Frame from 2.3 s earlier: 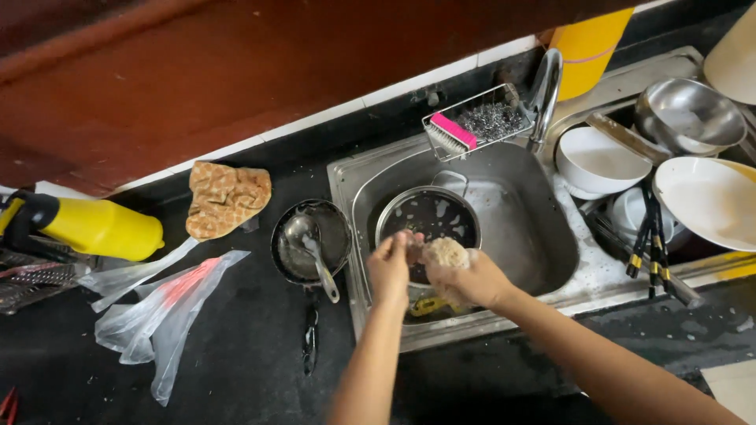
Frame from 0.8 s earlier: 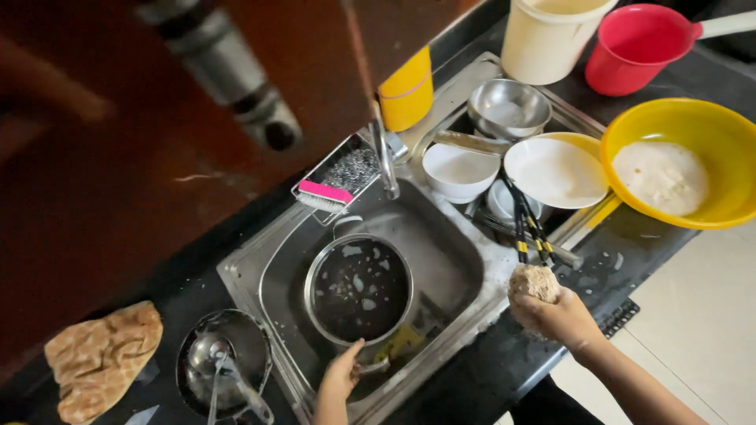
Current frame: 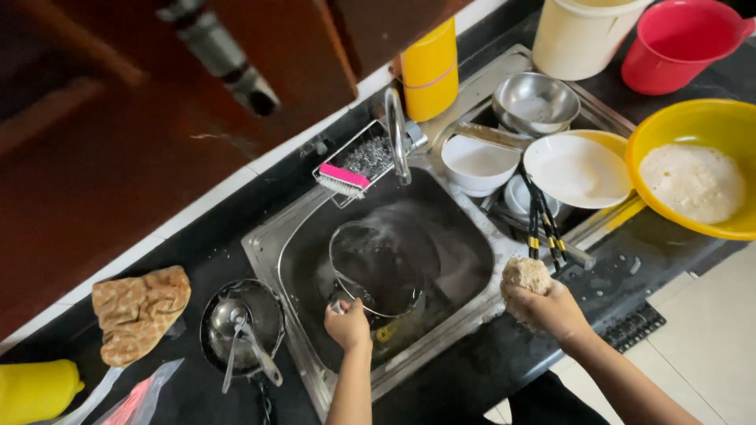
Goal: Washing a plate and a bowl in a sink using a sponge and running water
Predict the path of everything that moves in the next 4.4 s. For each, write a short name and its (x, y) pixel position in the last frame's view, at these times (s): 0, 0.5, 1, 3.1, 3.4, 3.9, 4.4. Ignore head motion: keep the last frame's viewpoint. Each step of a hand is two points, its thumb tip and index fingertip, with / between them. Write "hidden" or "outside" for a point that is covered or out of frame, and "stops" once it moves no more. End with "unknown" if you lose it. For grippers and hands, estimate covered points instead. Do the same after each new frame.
beige dish sponge cloth: (526, 279) (501, 278) (496, 283) hidden hidden (423, 254) (374, 325)
large steel pot: (380, 266) (363, 268) (392, 301) (408, 302) (409, 307) (404, 305) (386, 296)
left hand: (355, 300)/(349, 310) (368, 323)/(369, 323) (321, 316)/(312, 302) (361, 379)/(360, 337) (360, 385)/(369, 347) (361, 394)/(358, 365) (294, 375)/(274, 320)
right hand: (510, 290)/(519, 285) (491, 294)/(505, 277) (487, 297)/(508, 270) (387, 327)/(388, 329) (412, 233)/(385, 232) (418, 231)/(412, 224) (347, 342)/(350, 311)

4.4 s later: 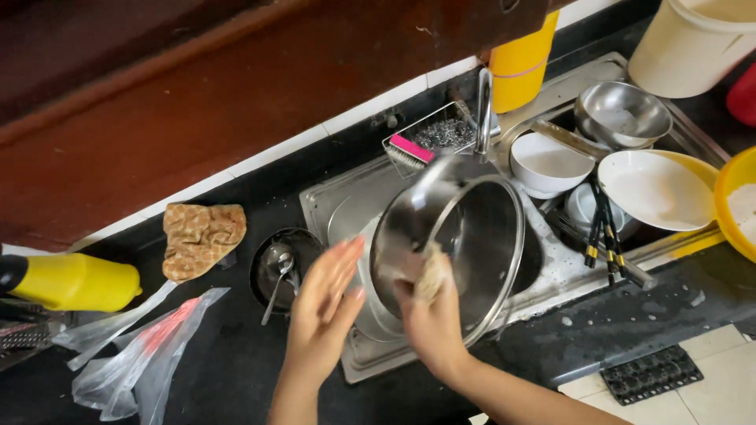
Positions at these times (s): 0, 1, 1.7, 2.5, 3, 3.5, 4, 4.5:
beige dish sponge cloth: (432, 274) (418, 226) (417, 305) (464, 201) (458, 217) (447, 285) (434, 297) (514, 259)
large steel pot: (449, 250) (486, 250) (480, 249) (494, 237) (499, 236) (489, 240) (466, 250) (311, 319)
left hand: (364, 290)/(351, 243) (394, 249)/(400, 253) (393, 249)/(399, 262) (440, 259)/(427, 247) (448, 258)/(437, 239) (439, 242)/(428, 241) (418, 270)/(401, 276) (247, 360)/(252, 371)
right hand: (404, 283)/(411, 256) (433, 231)/(436, 213) (436, 290)/(418, 267) (451, 200)/(442, 206) (459, 223)/(466, 198) (461, 276)/(451, 282) (439, 303)/(445, 313) (537, 242)/(524, 247)

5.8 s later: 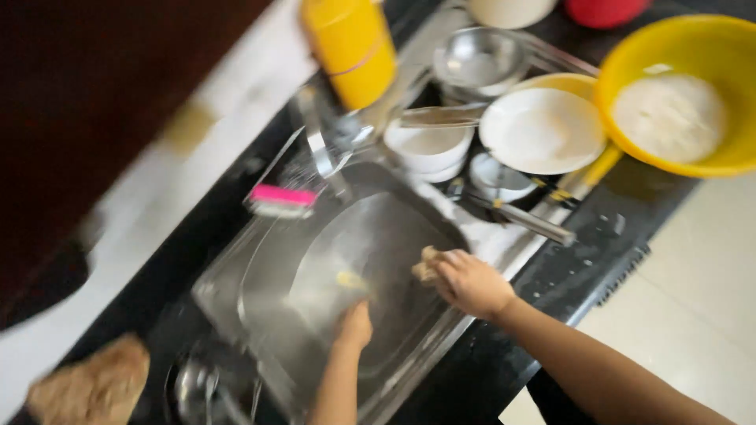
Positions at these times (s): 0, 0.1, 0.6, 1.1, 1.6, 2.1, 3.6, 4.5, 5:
beige dish sponge cloth: (429, 267) (430, 262) (433, 259) (406, 296) (366, 270) (379, 281) (409, 268) (519, 246) (700, 79)
yellow-handled scraper: (352, 281) (352, 281) (380, 315) (387, 326) (395, 343) (369, 336) (256, 398) (225, 399) (225, 399)
left hand: (361, 313)/(368, 301) (360, 303)/(369, 286) (380, 315)/(375, 305) (400, 338)/(402, 335) (407, 354)/(406, 359) (377, 343)/(381, 355) outside/(260, 418) (385, 369)/(371, 356) (403, 354)/(387, 341)
right hand: (436, 283)/(430, 265) (434, 281)/(431, 263) (439, 279)/(435, 258) (411, 305)/(405, 279) (364, 255)/(374, 259) (387, 257)/(383, 255) (401, 244)/(411, 252) (538, 205)/(498, 214) (720, 55)/(702, 58)

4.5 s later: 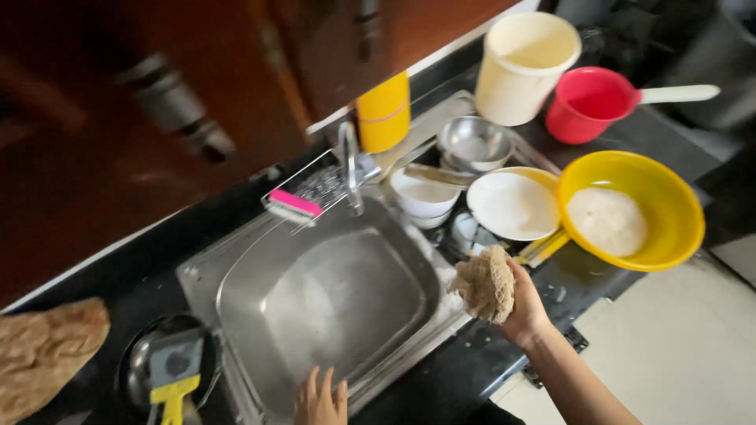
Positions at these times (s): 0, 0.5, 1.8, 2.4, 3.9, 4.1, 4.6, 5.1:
beige dish sponge cloth: (484, 284) (628, 194) (389, 331) (279, 310) (363, 291) (327, 251) (277, 300) (368, 284)
yellow plastic basin: (630, 210) (630, 210) (392, 322) (247, 403) (240, 389) (231, 393) (266, 401) (265, 377)
left hand: (342, 381)/(331, 367) (360, 373)/(348, 358) (369, 347)/(362, 342) (221, 388)/(239, 371) (267, 393)/(228, 350) (254, 393)/(219, 333) (266, 383)/(244, 341) (280, 389)/(244, 354)
right hand: (504, 255)/(472, 256) (640, 181)/(631, 181) (418, 353)/(394, 337) (280, 337)/(264, 305) (350, 281)/(367, 265) (316, 270)/(330, 240) (275, 307)/(269, 288) (359, 284)/(375, 276)

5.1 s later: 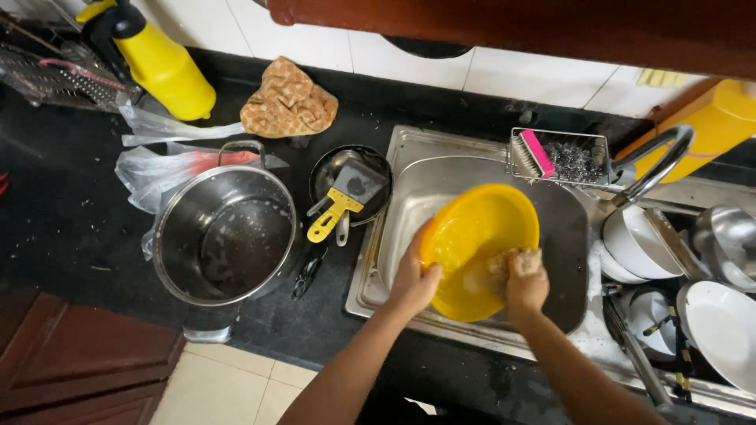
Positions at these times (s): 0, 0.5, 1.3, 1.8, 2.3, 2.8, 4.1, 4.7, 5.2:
beige dish sponge cloth: (519, 264) (492, 214) (499, 273) (533, 220) (456, 301) (456, 291) (453, 284) (484, 297) (539, 301)
yellow plastic basin: (477, 251) (478, 259) (480, 218) (491, 261) (499, 277) (490, 266) (497, 248) (478, 262) (494, 273)
left hand: (439, 268)/(432, 223) (470, 223)/(469, 217) (441, 242)/(435, 255) (441, 269)/(428, 242) (442, 249)/(431, 253) (441, 247)/(429, 250) (455, 255)/(442, 231) (439, 262)/(431, 240) (490, 324)/(489, 295)
right hand: (515, 258)/(527, 264) (485, 224)/(502, 200) (498, 259)/(502, 271) (528, 243)/(535, 195) (441, 290)/(441, 253) (456, 294)/(452, 270) (445, 307)/(451, 274) (484, 315)/(468, 293) (546, 312)/(529, 317)

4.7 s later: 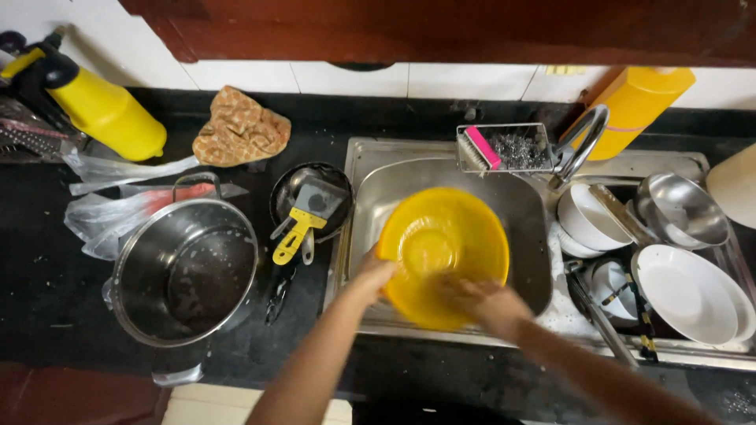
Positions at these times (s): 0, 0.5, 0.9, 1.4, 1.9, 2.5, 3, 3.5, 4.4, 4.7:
beige dish sponge cloth: (455, 290) (506, 286) (527, 240) hidden hidden hidden (485, 268) (602, 197) (594, 176) hidden
yellow plastic basin: (443, 257) (459, 266) (445, 270) (475, 272) (473, 247) (458, 248) (435, 241) (453, 254) (481, 244) (484, 244)
left hand: (405, 264)/(397, 243) (458, 316)/(456, 288) (472, 278)/(464, 271) (497, 285)/(482, 290) (450, 243)/(448, 256) (426, 224)/(432, 238) (416, 209)/(417, 220) (477, 242)/(451, 240) (495, 232)/(479, 232) (490, 234)/(471, 234)
right hand: (458, 308)/(438, 289) (514, 296)/(499, 303) (517, 274)/(518, 262) (524, 229)/(519, 214) (509, 225)/(501, 217) (487, 191)/(489, 183) (491, 245)/(493, 241) (586, 173)/(589, 169) (564, 171)/(565, 165) (572, 169)/(585, 156)

